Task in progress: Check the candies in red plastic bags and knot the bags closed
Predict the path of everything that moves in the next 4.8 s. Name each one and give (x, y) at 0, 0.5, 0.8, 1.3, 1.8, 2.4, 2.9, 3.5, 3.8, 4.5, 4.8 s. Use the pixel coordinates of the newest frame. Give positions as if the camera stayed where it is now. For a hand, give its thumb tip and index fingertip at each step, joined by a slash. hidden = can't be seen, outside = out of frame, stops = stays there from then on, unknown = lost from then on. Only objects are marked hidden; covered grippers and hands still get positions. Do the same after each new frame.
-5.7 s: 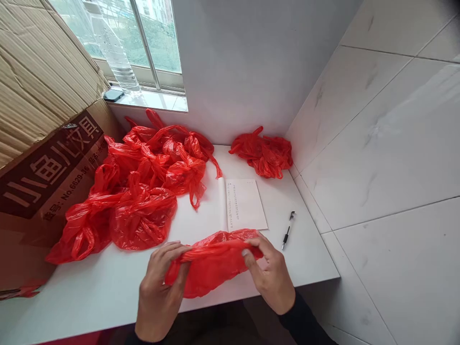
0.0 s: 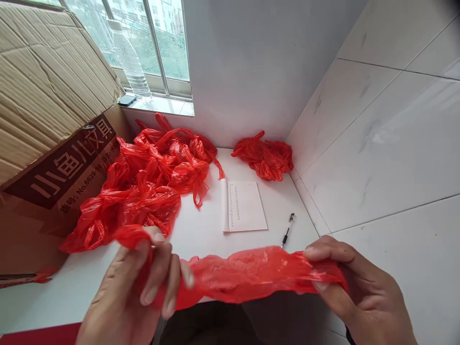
red plastic bag of candies: (237, 275) (227, 278) (220, 280) (217, 281) (214, 280) (214, 281) (211, 283) (213, 267) (216, 268) (215, 274) (213, 270)

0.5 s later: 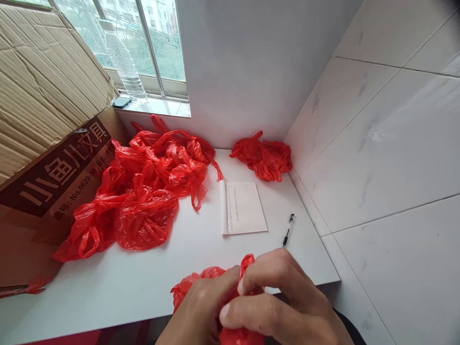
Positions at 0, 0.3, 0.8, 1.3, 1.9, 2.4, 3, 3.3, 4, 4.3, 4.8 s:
red plastic bag of candies: (225, 291) (220, 290) (216, 290) (214, 289) (213, 289) (207, 292) (209, 275) (213, 275) (213, 278) (211, 274) (209, 283)

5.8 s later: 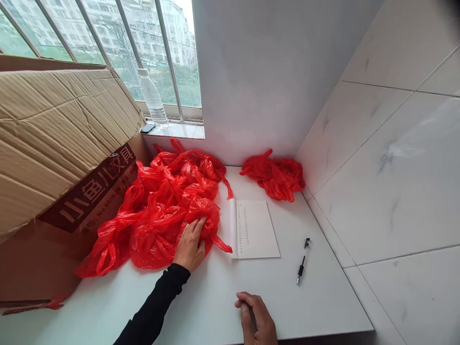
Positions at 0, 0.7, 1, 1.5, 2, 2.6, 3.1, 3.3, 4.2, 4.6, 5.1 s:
red plastic bag of candies: (281, 186) (281, 186) (281, 186) (281, 186) (281, 186) (281, 186) (281, 186) (268, 189) (264, 204) (234, 256) (224, 270)
left hand: (205, 235)/(205, 217) (212, 226)/(208, 208) (209, 225)/(205, 208) (203, 234)/(204, 217) (203, 244)/(205, 233) (200, 241)/(203, 230) (201, 245)/(202, 237) (203, 245)/(204, 238) (205, 242)/(207, 237) (221, 284)/(212, 257) (194, 288)/(194, 279)

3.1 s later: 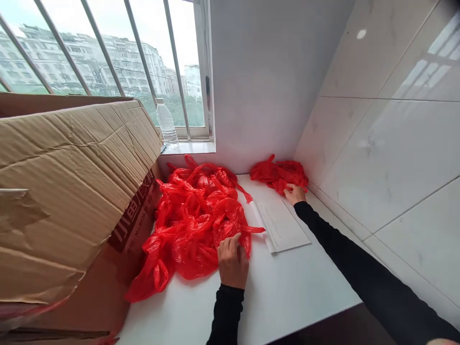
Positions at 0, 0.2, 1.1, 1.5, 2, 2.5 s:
red plastic bag of candies: (286, 183) (282, 185) (286, 194) (276, 236) (265, 256) (255, 282)
left hand: (242, 242)/(240, 234) (243, 241)/(241, 235) (244, 239)/(245, 233) (276, 268)/(261, 245) (253, 276)/(247, 272) (255, 290)/(242, 267)
right hand: (282, 185)/(285, 183) (284, 180)/(287, 178) (299, 180)/(297, 182) (293, 254)/(286, 247) (289, 251)/(278, 237) (285, 281)/(279, 271)

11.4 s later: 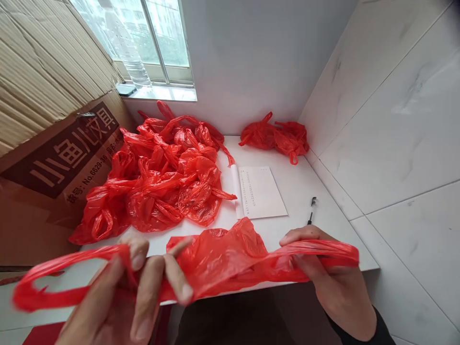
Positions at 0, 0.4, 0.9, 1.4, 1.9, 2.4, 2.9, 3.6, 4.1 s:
red plastic bag of candies: (223, 259) (211, 267) (204, 273) (213, 279) (211, 277) (215, 272) (216, 267) (213, 267) (210, 262)
right hand: (294, 249)/(285, 250) (281, 230)/(279, 220) (225, 258)/(208, 256) (236, 249)/(223, 242) (231, 235)/(213, 222) (218, 241)/(213, 247) (234, 220)/(234, 228) (235, 235)/(223, 235) (254, 221)/(246, 225)

